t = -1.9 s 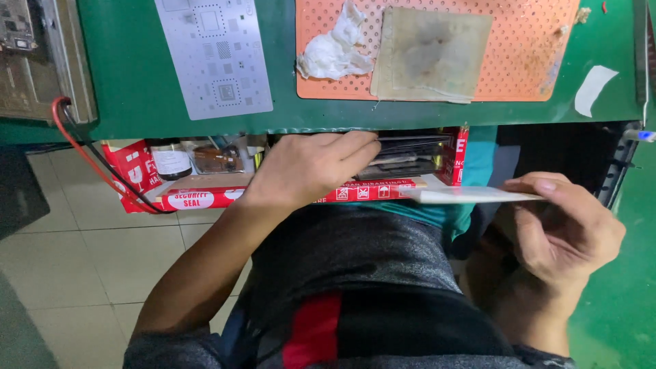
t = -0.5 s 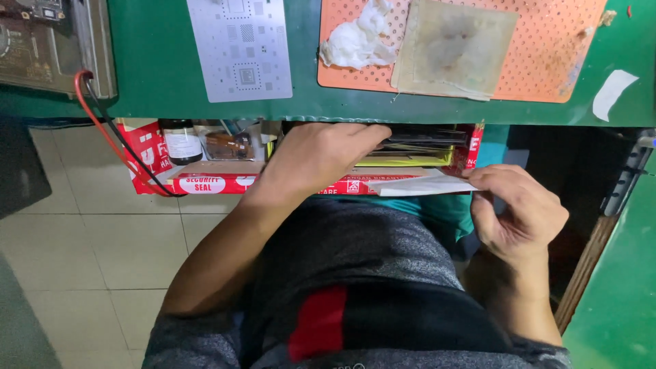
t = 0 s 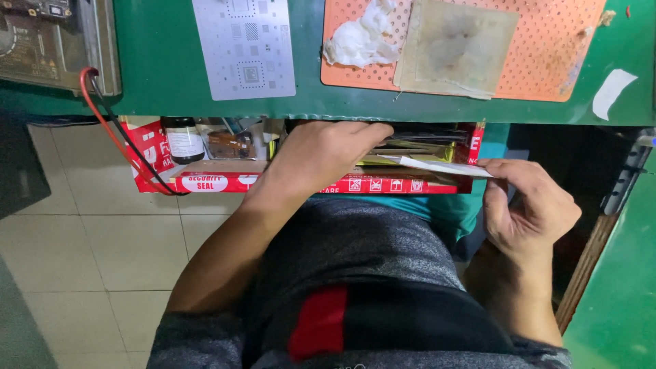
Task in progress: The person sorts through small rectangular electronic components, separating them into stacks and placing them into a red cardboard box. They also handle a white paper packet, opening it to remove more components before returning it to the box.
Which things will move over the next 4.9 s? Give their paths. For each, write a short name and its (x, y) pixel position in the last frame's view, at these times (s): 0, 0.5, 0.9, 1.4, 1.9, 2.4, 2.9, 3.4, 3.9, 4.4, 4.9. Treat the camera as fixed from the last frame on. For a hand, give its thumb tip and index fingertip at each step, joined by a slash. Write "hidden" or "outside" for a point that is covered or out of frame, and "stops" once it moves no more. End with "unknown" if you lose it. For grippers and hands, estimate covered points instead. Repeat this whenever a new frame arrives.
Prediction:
red cardboard box with fragile tape: (304, 161) (304, 161) (304, 161) (304, 161) (304, 161) (314, 164) (320, 169) (320, 171) (314, 180) (319, 169) (327, 157)
white packet with clear window: (444, 167) (437, 168) (401, 176) (386, 166) hidden hidden hidden hidden hidden hidden hidden
stack of dark thin sheets: (418, 136) (419, 137) (420, 140) (418, 137) (406, 148) (402, 148) (400, 151) (399, 155) (400, 162) (423, 145) (423, 145)
crumpled beige wrapper: hidden hidden hidden hidden (304, 134) (309, 140) (258, 149) (216, 129) (202, 126) (202, 126) hidden
left hand: (362, 140)/(385, 130) (357, 137)/(386, 131) (366, 143)/(385, 133) (287, 150)/(326, 133) (295, 168)/(278, 144) (286, 147)/(292, 145) (226, 167)/(241, 159) (250, 143)/(210, 135) (345, 221)/(352, 219) (350, 222)/(352, 219) (352, 200)/(353, 204)
right hand: (500, 176)/(490, 171) (495, 175)/(487, 170) (458, 184)/(448, 183) (425, 189)/(422, 168) (413, 186)/(443, 134) (396, 194)/(413, 160) (396, 200)/(414, 162) (395, 201)/(415, 166) (400, 205)/(423, 167) (501, 189)/(507, 147) (503, 179)/(483, 144)

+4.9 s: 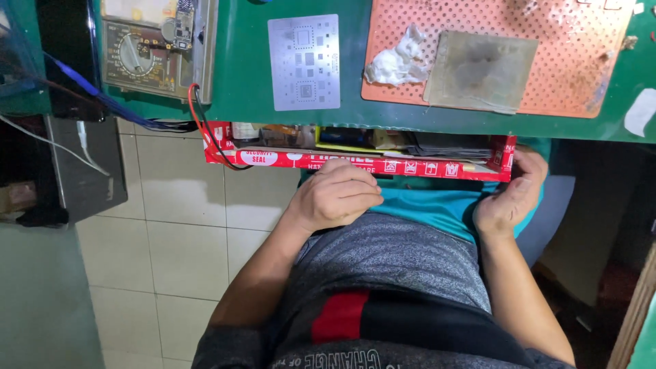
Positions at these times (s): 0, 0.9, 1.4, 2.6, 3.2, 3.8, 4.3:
red cardboard box with fragile tape: (359, 150) (350, 136) (365, 138) (365, 138) (359, 135) (356, 133) (355, 168)
left hand: (381, 196)/(381, 200) (373, 148)/(383, 150) (417, 196)/(418, 193) (417, 221)/(415, 196) (403, 202)/(412, 207) (399, 200)/(407, 204) (426, 188)/(440, 184)
right hand: (526, 183)/(509, 155) (517, 129)/(524, 120) (465, 172)/(479, 162) (427, 164)/(431, 140) (470, 141)/(452, 139) (454, 139)/(447, 139) (470, 235)/(462, 214)

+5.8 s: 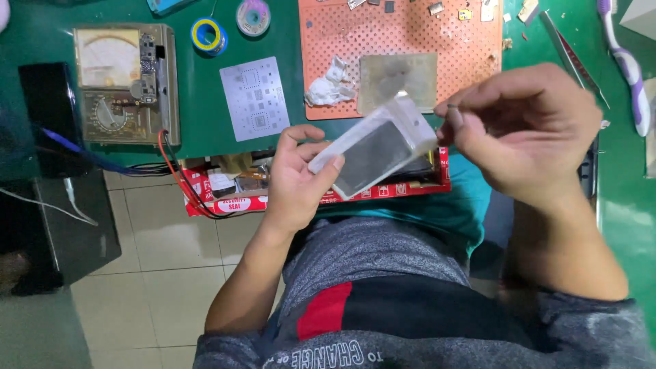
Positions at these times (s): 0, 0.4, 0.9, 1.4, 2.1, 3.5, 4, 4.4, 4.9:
white packet with clear window: (374, 147) (380, 152) (398, 124) (426, 125) (400, 179) (409, 174) (411, 171) (411, 177) (407, 177)
left hand: (339, 159)/(321, 139) (346, 169)/(353, 139) (402, 116)/(383, 114) (432, 144)/(422, 149) (420, 117)/(416, 91) (391, 164)/(403, 157) (400, 168)/(412, 155) (416, 183)/(414, 160) (399, 179)/(403, 164)
right hand: (447, 113)/(476, 99) (463, 105)/(445, 108) (438, 132)/(442, 131) (457, 124)/(460, 115) (472, 106)/(454, 100) (467, 169)/(453, 167) (440, 186)/(424, 166) (454, 189)/(444, 173) (463, 166)/(451, 164)

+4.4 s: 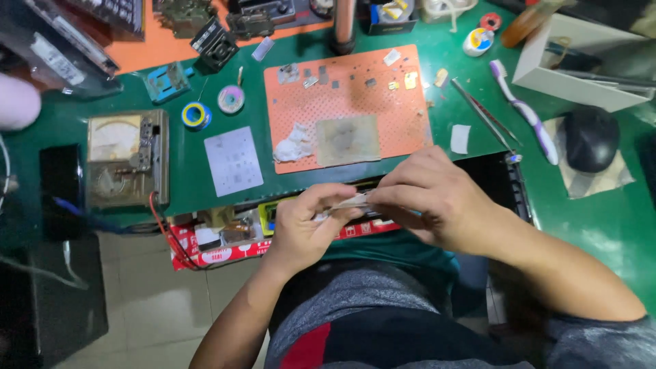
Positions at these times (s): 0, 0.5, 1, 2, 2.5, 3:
red cardboard box with fragile tape: (292, 225) (292, 225) (292, 221) (284, 200) hidden hidden
white packet with clear window: (348, 206) (347, 206) (366, 207) hidden hidden hidden
crumpled white tissue: (293, 146) (293, 146) (293, 146) (293, 146) (291, 145) (159, 151)
small white paper slip: (460, 138) (460, 138) (460, 138) (460, 138) (457, 132) (425, 153)
left hand: (357, 212)/(352, 193) (345, 211)/(344, 197) (345, 223)/(355, 202) (344, 185)/(336, 169) (280, 161)/(273, 143) (196, 164)/(170, 148)
right hand: (379, 212)/(369, 200) (386, 193)/(377, 193) (416, 199)/(410, 166) (473, 157)/(474, 131) (474, 131)/(474, 123) (446, 154)/(437, 137)

